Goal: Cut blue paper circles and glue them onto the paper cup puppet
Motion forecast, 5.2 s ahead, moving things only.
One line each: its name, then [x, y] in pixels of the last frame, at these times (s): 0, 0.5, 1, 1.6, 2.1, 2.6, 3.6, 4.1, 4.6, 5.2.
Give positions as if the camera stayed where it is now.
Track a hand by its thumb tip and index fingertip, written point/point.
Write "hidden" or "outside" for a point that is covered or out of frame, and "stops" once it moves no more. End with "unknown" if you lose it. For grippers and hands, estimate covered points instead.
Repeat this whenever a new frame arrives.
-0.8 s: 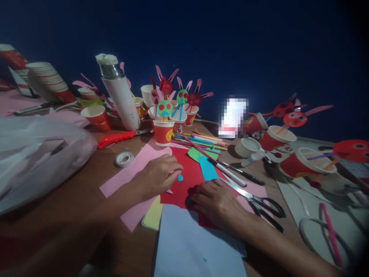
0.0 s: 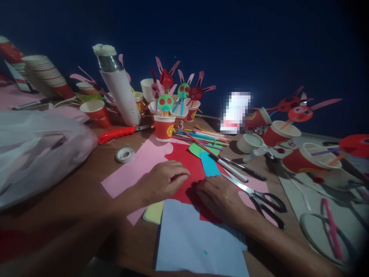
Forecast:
red paper cup puppet with green rabbit face: [164, 122] [164, 122] [164, 122] [164, 122] [164, 122] [165, 123] [185, 147] [187, 149] stops
small blue paper circle: hidden [195, 188] [193, 187] [193, 183] [194, 183] [193, 183] [202, 157] [202, 159] stops
left hand: [186, 176]/[190, 181] [189, 184]/[193, 184] [191, 186]/[190, 190] [185, 169]/[183, 170] [161, 133]/[145, 121] [169, 130]/[161, 122] [188, 159]/[185, 144] [190, 161]/[187, 146] stops
right hand: [199, 190]/[197, 192] [201, 186]/[200, 192] [204, 181]/[197, 190] [198, 185]/[201, 190] [201, 186]/[203, 191] [201, 186]/[204, 190] [211, 159]/[212, 164] [209, 161]/[211, 166] [209, 161]/[212, 165] [208, 162]/[213, 163]

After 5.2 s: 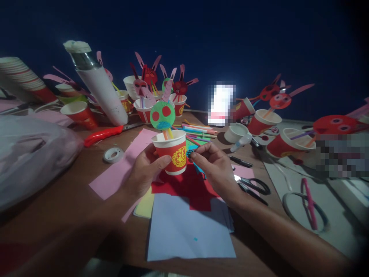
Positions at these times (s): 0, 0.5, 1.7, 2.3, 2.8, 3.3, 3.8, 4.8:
right hand: [191, 153]/[196, 155] [191, 154]/[196, 151] [194, 156]/[195, 154] [194, 157]/[190, 154] [192, 157]/[190, 155] [191, 157]/[191, 151] [195, 154]/[197, 144] [177, 169]/[175, 171]

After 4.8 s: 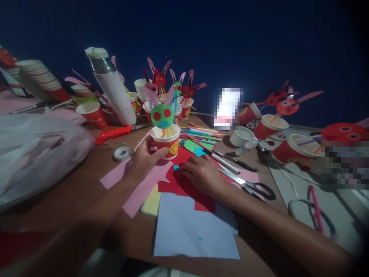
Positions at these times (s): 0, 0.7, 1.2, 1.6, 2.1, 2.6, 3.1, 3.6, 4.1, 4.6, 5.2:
red paper cup puppet with green rabbit face: hidden [165, 137] [173, 141] [182, 145] [181, 144] [177, 146] stops
small blue paper circle: hidden [181, 142] [186, 146] [196, 150] [194, 151] [193, 150] [193, 150] [193, 150] [193, 150] [193, 152] [194, 154]
small blue paper circle: [176, 168] [176, 167] [191, 176] [198, 191] [194, 190] [193, 186] [190, 177] [181, 178] [176, 174] [162, 157] [161, 155]
right hand: [184, 170]/[181, 171] [181, 167]/[182, 170] [195, 176]/[192, 180] [201, 188]/[201, 196] [196, 184]/[201, 200] [194, 181]/[196, 193] [194, 174]/[192, 180] [187, 175]/[185, 183] [192, 164]/[194, 152] unknown

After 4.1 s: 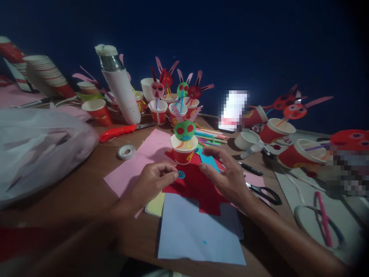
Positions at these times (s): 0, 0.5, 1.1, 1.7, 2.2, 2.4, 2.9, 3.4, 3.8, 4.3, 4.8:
small blue paper circle: [199, 151] [200, 153] [200, 155] [198, 155] stops
small blue paper circle: [181, 175] [167, 157] stops
left hand: [179, 174]/[177, 178] [165, 157]/[164, 159] [165, 155]/[162, 157] [167, 156]/[162, 158] [164, 157]/[161, 159] [164, 158]/[161, 159] [164, 158]/[163, 155] [163, 158]/[168, 155] [165, 158]/[168, 153] [164, 158]/[168, 154] [166, 158]/[166, 150]

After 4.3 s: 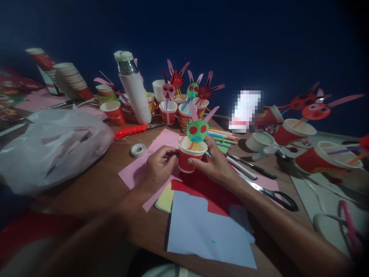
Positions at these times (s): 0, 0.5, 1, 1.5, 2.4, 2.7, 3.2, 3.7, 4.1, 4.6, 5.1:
left hand: [175, 156]/[178, 152] [176, 156]/[176, 149] [177, 156]/[176, 148] [177, 156]/[176, 149] [177, 156]/[175, 150] [177, 158]/[176, 150] [179, 159]/[178, 151] [181, 160]/[179, 152] [183, 160]/[181, 151] [185, 160]/[182, 162] [180, 161]/[181, 164]
right hand: [188, 160]/[194, 135] [188, 161]/[194, 134] [189, 161]/[194, 136] [188, 161]/[194, 134] [188, 161]/[194, 134] [190, 161]/[194, 136] [186, 159]/[202, 128] [189, 157]/[202, 130] [191, 157]/[204, 130] [190, 156]/[201, 132] [189, 157]/[200, 133]

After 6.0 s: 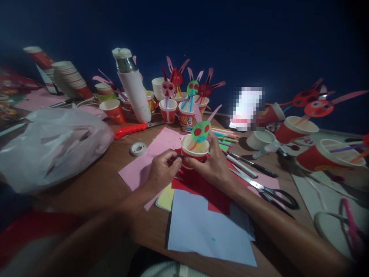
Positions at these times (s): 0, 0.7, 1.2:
right hand: [188, 157]/[200, 131] [193, 155]/[206, 129] [216, 154]/[216, 145]

